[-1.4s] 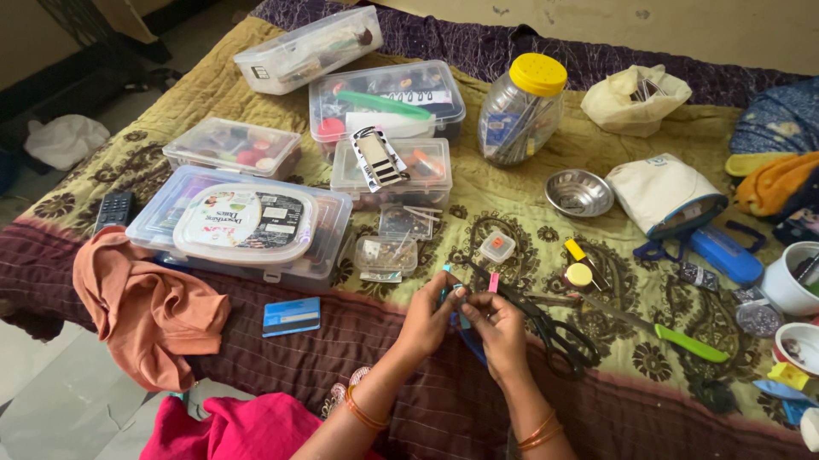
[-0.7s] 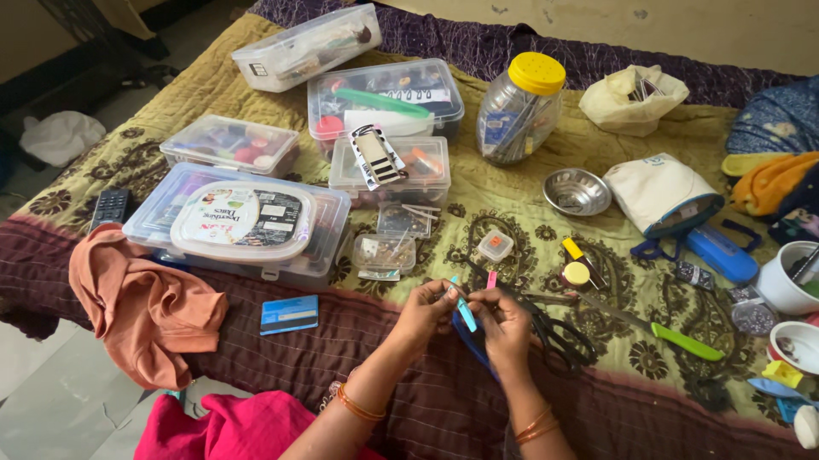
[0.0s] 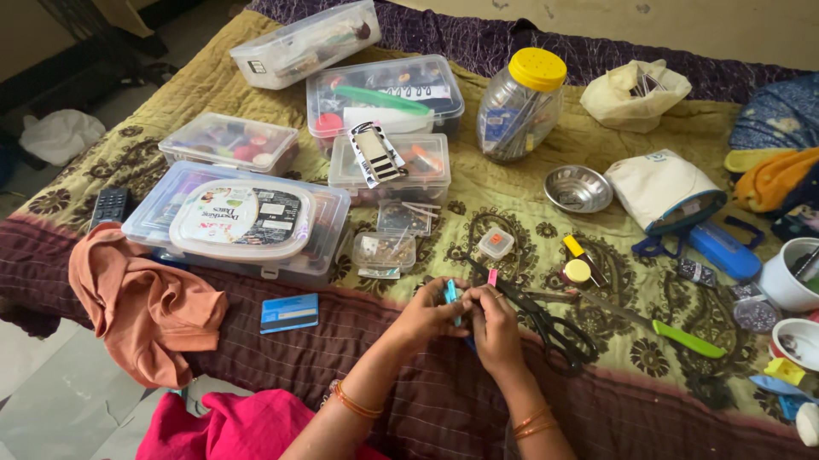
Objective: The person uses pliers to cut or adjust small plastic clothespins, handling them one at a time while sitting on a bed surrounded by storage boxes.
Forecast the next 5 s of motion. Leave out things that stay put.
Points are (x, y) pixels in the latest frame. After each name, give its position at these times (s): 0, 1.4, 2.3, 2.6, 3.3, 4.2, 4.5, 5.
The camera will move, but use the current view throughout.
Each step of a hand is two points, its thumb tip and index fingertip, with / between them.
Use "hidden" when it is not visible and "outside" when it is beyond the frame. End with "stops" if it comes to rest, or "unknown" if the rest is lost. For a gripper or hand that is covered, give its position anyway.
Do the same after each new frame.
turquoise clothespin half: (450, 295) (432, 275) (432, 264) (440, 263) (447, 265) stops
turquoise clothespin half: (456, 310) (445, 285) (450, 287) (451, 282) (452, 274) (455, 269) (442, 273) (446, 267)
left hand: (464, 300)/(464, 287) (452, 292)/(447, 288) (436, 277)/(436, 263) (446, 279)/(454, 271) (450, 283)/(456, 267) (448, 264)/(456, 250) (436, 261)/(446, 250) (440, 262)/(454, 251)
right hand: (475, 303)/(470, 294) (452, 303)/(452, 293) (453, 298)/(455, 290) (453, 294)/(454, 287) (458, 286)/(462, 280) (461, 279)/(465, 275) (449, 286)/(453, 281) (454, 279)/(462, 275)

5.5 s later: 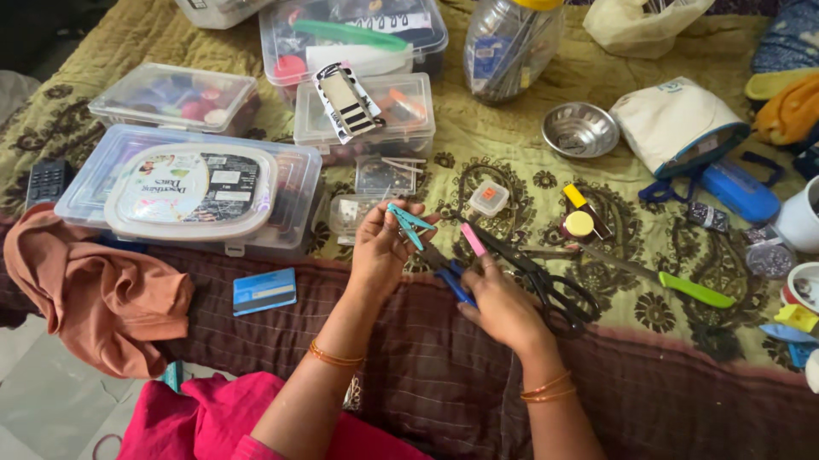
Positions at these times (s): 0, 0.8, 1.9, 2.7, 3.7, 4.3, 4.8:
turquoise clothespin half: (412, 218) (391, 234) (418, 256) (438, 257) (439, 252) (436, 246) (369, 209)
turquoise clothespin half: (409, 231) (384, 246) hidden (440, 275) (443, 270) (440, 273) (435, 266)
blue-handled pliers: (448, 273) (441, 267) (458, 301) stops
left hand: (390, 211)/(404, 206) (379, 218)/(387, 194) (417, 243)/(433, 219) (447, 260)/(445, 229) (446, 256)/(452, 246) (444, 257)/(447, 240) (378, 208)/(374, 206)
right hand: (463, 308)/(470, 281) (458, 309)/(461, 283) (417, 270)/(423, 249) (462, 261)/(451, 250) (450, 264)/(448, 247) (444, 262)/(452, 251) (434, 282)/(456, 268)

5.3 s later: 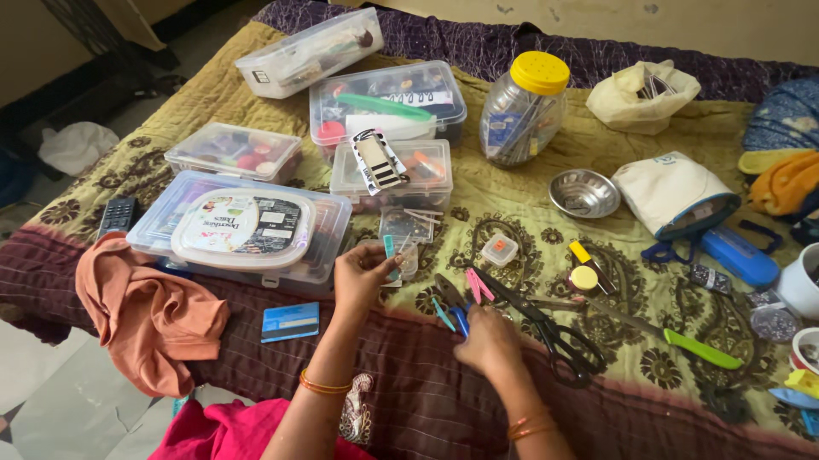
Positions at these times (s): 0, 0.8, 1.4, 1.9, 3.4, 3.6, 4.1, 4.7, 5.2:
turquoise clothespin half: (390, 254) (390, 241) (399, 245) (402, 250) (394, 243) (384, 236) (387, 243) (394, 240) (394, 250)
blue-handled pliers: (458, 310) (426, 278) (429, 286) (428, 287) (429, 274) (418, 275) (424, 283) (441, 282) (440, 284)
right hand: (468, 345)/(478, 326) (446, 339)/(445, 310) (450, 335)/(450, 306) (449, 341)/(447, 313) (455, 338)/(454, 312) (448, 346)/(441, 320) (450, 346)/(443, 323) (449, 340)/(450, 309) (449, 343)/(449, 314)

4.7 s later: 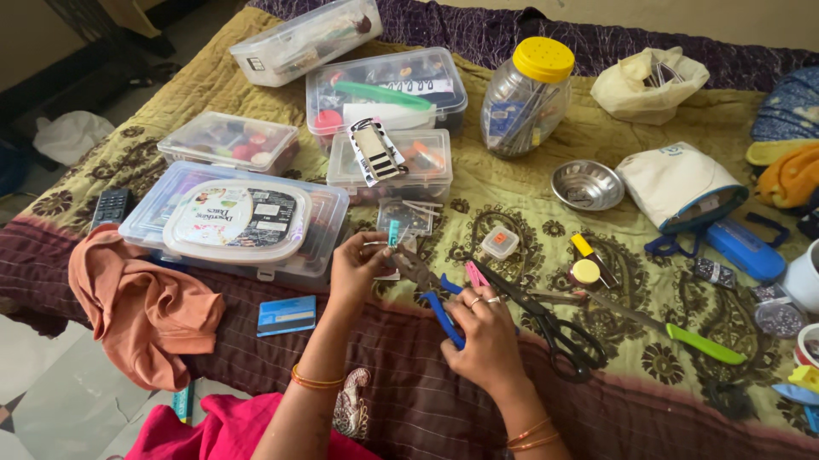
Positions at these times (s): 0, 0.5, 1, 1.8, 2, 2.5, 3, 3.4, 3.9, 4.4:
turquoise clothespin half: (393, 235) (394, 246) (397, 257) (396, 252) (377, 242) (386, 238) (393, 234) (396, 242) (392, 251) (394, 233)
left hand: (389, 250)/(389, 236) (387, 264)/(384, 238) (390, 270)/(390, 244) (391, 255)/(399, 245) (380, 248)/(379, 235) (374, 244)/(381, 234) (374, 242)/(381, 239) (386, 252)/(385, 243) (381, 252)/(383, 268) (391, 248)/(386, 235)
right hand: (448, 337)/(450, 306) (449, 340)/(449, 311) (448, 338)/(450, 308) (448, 343)/(447, 313) (456, 341)/(453, 317) (466, 331)/(463, 306) (450, 333)/(448, 305) (456, 326)/(453, 300) (453, 333)/(449, 308) (440, 340)/(441, 310)

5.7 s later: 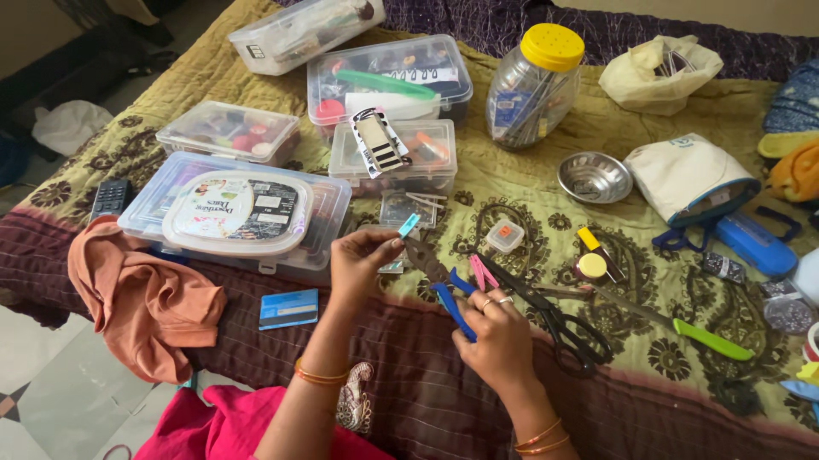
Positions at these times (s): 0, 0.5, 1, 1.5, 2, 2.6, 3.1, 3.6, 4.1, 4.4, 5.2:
turquoise clothespin half: (407, 227) (384, 235) (393, 228) (402, 232) (406, 236) (409, 238) (409, 232) (391, 240) (348, 223) (397, 228) (422, 227)
blue-handled pliers: (444, 282) (438, 286) (438, 287) (441, 283) (445, 284) (445, 285) (434, 283) (434, 289) (405, 314) (440, 283) (450, 285)
white oval labelled container: (238, 212) (238, 212) (238, 212) (238, 212) (238, 212) (238, 212) (238, 212) (238, 212) (212, 202) stops
left hand: (398, 241)/(398, 231) (385, 244)/(393, 230) (389, 237)/(389, 227) (392, 241)/(399, 230) (396, 247)/(402, 237) (400, 246)/(402, 234) (387, 228)/(398, 223) (398, 241)/(398, 234) (342, 220)/(348, 217) (391, 233)/(395, 222) (408, 254)/(419, 231)
right hand: (459, 329)/(457, 304) (456, 338)/(453, 318) (460, 333)/(454, 311) (457, 333)/(455, 306) (460, 334)/(457, 306) (460, 334)/(461, 312) (449, 338)/(435, 320) (453, 341)/(437, 325) (420, 364)/(414, 343) (454, 342)/(457, 320) (459, 337)/(462, 315)

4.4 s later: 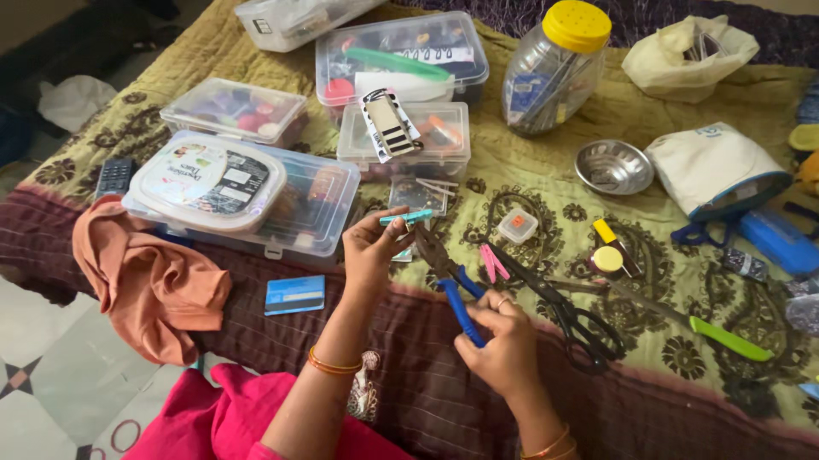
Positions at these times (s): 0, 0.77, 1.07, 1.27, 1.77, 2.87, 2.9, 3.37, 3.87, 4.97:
turquoise clothespin half: (406, 217) (431, 216) (413, 234) (396, 252) (385, 237) (399, 251) (399, 250) (404, 240) (405, 230) (399, 214)
blue-handled pliers: (449, 275) (459, 276) (450, 282) (442, 294) (442, 289) (445, 292) (443, 291) (443, 289) (438, 290) (448, 285)
left hand: (400, 222)/(404, 210) (416, 243)/(429, 221) (408, 257)/(411, 229) (397, 270)/(407, 251) (385, 246)/(396, 235) (403, 249)/(408, 254) (403, 247)/(408, 253) (398, 228)/(414, 241) (391, 223)/(411, 232) (391, 218)/(405, 227)
right hand: (461, 335)/(465, 312) (466, 329)/(470, 308) (468, 340)/(473, 319) (462, 348)/(461, 323) (465, 347)/(462, 320) (463, 340)/(465, 312) (463, 340)/(464, 311) (457, 339)/(459, 309) (450, 340)/(448, 324) (454, 338)/(460, 308)

